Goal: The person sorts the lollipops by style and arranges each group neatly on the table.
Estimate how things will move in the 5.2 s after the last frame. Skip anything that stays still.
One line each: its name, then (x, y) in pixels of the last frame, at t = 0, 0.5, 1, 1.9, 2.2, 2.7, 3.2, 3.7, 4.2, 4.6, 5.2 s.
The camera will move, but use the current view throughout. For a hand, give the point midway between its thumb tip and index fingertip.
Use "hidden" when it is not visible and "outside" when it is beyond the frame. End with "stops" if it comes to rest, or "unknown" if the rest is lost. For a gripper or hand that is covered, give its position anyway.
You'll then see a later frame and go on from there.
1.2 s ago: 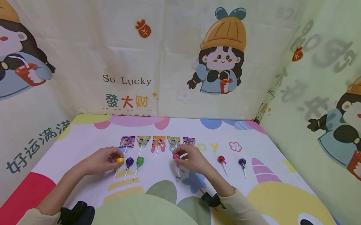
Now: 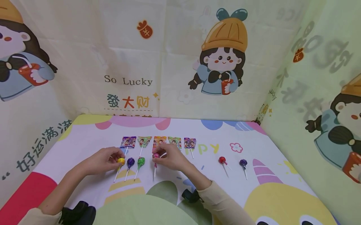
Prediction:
pink round lollipop: (156, 157) (152, 161) (152, 162) stops
right hand: (152, 159) (148, 163) (148, 165) (160, 164) (166, 165) (175, 162) (187, 156) (198, 152) (213, 151) (222, 150) (223, 157)

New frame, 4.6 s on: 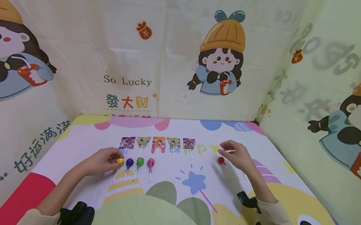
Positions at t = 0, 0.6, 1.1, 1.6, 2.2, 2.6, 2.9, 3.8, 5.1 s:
red round lollipop: (221, 161) (221, 161) (220, 160) (220, 159) (221, 157) (220, 156) (218, 156) (200, 153) (175, 153)
right hand: (220, 150) (221, 157) (220, 160) (219, 162) (220, 161) (219, 159) (216, 159) (198, 156) (172, 155)

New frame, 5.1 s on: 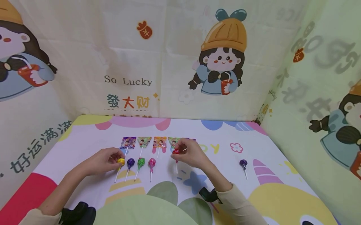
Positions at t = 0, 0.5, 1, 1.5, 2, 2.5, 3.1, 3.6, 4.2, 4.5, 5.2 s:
red round lollipop: (176, 153) (168, 157) (162, 161) (161, 161) stops
right hand: (173, 155) (164, 159) (159, 164) (157, 164) (157, 164) (159, 165) (161, 170) (169, 170) (187, 168) (194, 166) (213, 161)

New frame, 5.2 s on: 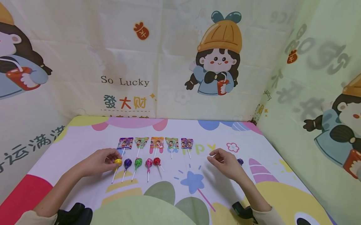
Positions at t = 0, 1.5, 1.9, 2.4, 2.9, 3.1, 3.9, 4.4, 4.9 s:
dark purple round lollipop: (240, 162) hidden hidden (240, 161) (240, 160) (240, 160) (233, 156) (224, 154) (214, 154)
right hand: (209, 160) (232, 155) (236, 158) (238, 161) (238, 163) (238, 163) (231, 157) (222, 154) (213, 154)

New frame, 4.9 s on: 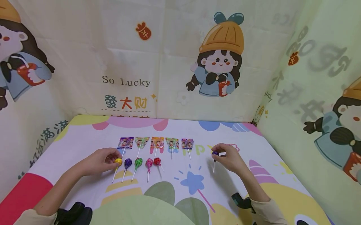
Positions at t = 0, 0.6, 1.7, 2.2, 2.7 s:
dark purple round lollipop: (215, 155) (202, 155) (176, 157) (169, 159) (167, 160)
right hand: (213, 155) (199, 155) (172, 158) (165, 161) (163, 162)

